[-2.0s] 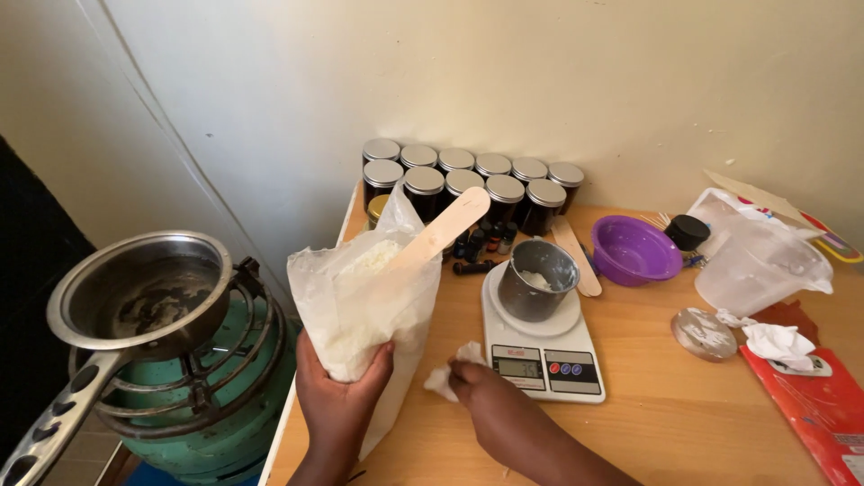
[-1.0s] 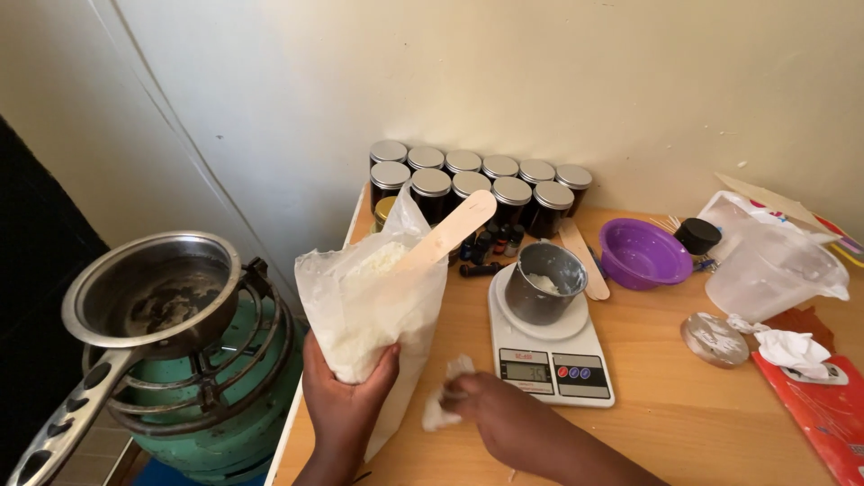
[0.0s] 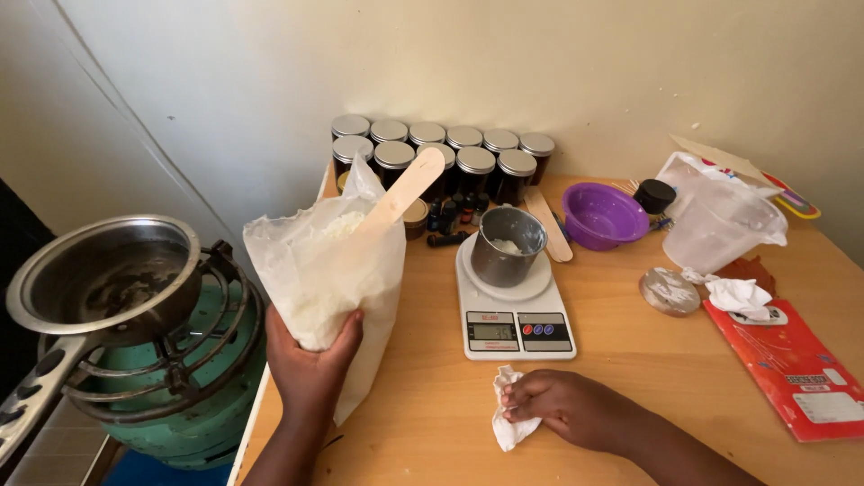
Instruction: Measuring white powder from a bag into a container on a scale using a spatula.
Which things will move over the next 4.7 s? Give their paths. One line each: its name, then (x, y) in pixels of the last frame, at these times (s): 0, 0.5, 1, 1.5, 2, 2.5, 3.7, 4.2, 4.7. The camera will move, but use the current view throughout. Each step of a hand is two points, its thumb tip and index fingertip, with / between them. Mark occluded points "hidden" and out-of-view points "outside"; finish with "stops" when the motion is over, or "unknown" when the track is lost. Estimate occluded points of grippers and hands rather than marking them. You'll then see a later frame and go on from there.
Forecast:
wooden spatula: (397, 198) (406, 192) stops
small crumpled white tissue: (510, 412) (517, 421) (515, 423) (496, 416) (476, 412) (476, 404) (532, 377) (470, 392) (565, 405)
right hand: (533, 414)/(503, 420) (558, 421)/(509, 419) (545, 440)/(504, 423) (522, 423)/(496, 411) (477, 440)/(479, 417) (491, 410)/(485, 400) (537, 388)/(530, 378) (489, 404)/(467, 398) (595, 399)/(561, 412)

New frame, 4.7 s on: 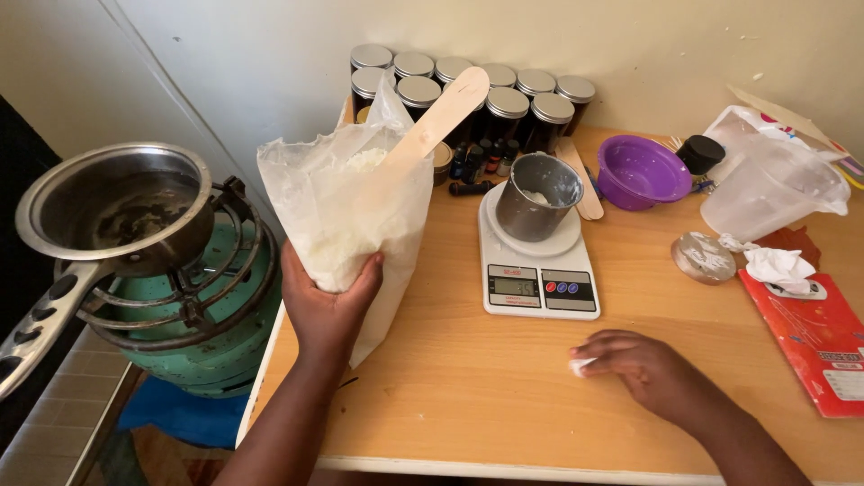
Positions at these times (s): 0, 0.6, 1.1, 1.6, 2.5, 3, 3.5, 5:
small crumpled white tissue: (581, 364) (582, 426) (616, 328) (536, 366) (724, 355) (678, 388) (544, 345) (567, 270)
right hand: (613, 361)/(577, 372) (571, 440)/(572, 409) (612, 348)/(613, 329) (571, 388)/(530, 365) (749, 360)/(716, 351) (685, 401)/(668, 372) (549, 361)/(540, 334) (564, 283)/(564, 267)

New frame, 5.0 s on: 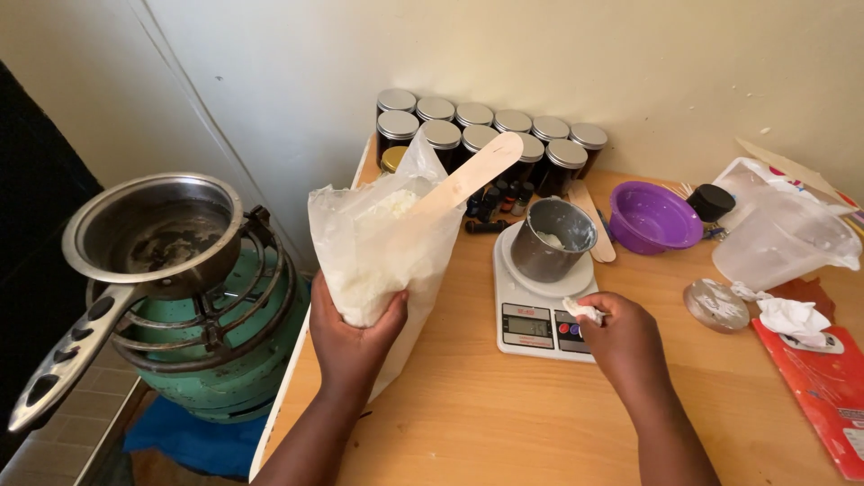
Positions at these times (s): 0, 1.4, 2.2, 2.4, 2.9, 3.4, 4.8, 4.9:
small crumpled white tissue: (582, 311) (499, 275) (469, 280) (461, 281) (490, 268) (454, 273) (505, 255) (498, 253)
right hand: (580, 323)/(579, 307) (504, 287)/(503, 276) (464, 275)/(459, 281) (478, 291)/(462, 278) (506, 284)/(494, 276) (463, 284)/(461, 286) (512, 262)/(507, 247) (508, 262)/(500, 253)

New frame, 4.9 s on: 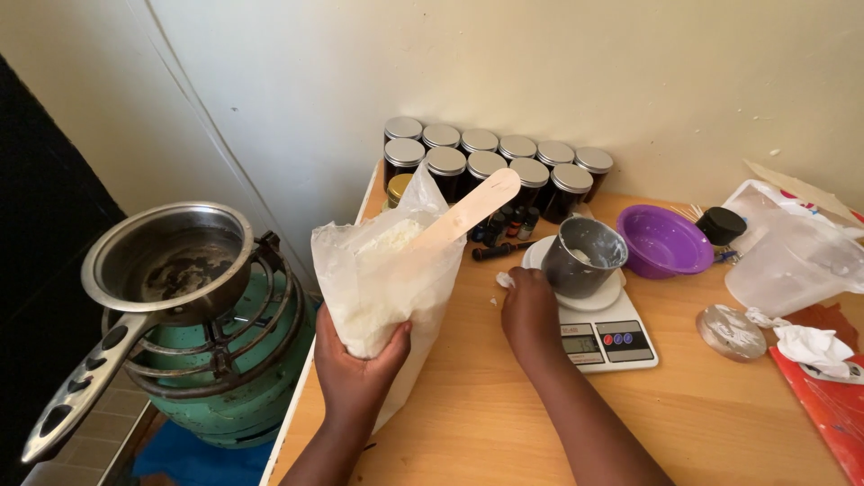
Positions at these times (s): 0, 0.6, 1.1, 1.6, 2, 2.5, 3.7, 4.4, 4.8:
small crumpled white tissue: (505, 279) (487, 311) (489, 317) (504, 299) (508, 306) (502, 308) (511, 314) (723, 290) (716, 295)
right hand: (515, 289)/(507, 280) (504, 314)/(483, 306) (494, 326)/(478, 313) (502, 302)/(495, 279) (510, 291)/(500, 290) (510, 314)/(497, 298) (509, 323)/(499, 312) (724, 289)/(721, 276) (637, 300)/(624, 307)

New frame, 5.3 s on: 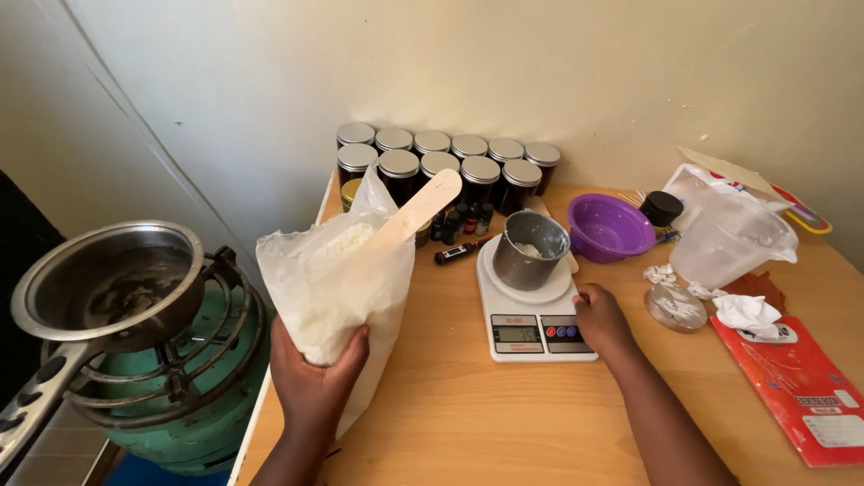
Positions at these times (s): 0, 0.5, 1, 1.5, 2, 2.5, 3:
plastic bag of white powder: (335, 292) (340, 291) (392, 268) (405, 246) (405, 244) (438, 245) (432, 247)
wooden spatula: (410, 216) (413, 217) (464, 211) (471, 190) (478, 190) (504, 201) (530, 196)
left hand: (367, 329)/(310, 292) (380, 336)/(303, 294) (419, 316)/(344, 270) (434, 287)/(375, 251) (429, 283)/(378, 248) (445, 296)/(391, 244) (442, 297)/(382, 246)
right hand: (578, 297)/(570, 300) (571, 304)/(566, 307) (567, 310)/(564, 305) (584, 300)/(584, 299) (533, 181)/(524, 179) (533, 177)/(510, 177) (587, 162)/(565, 158)

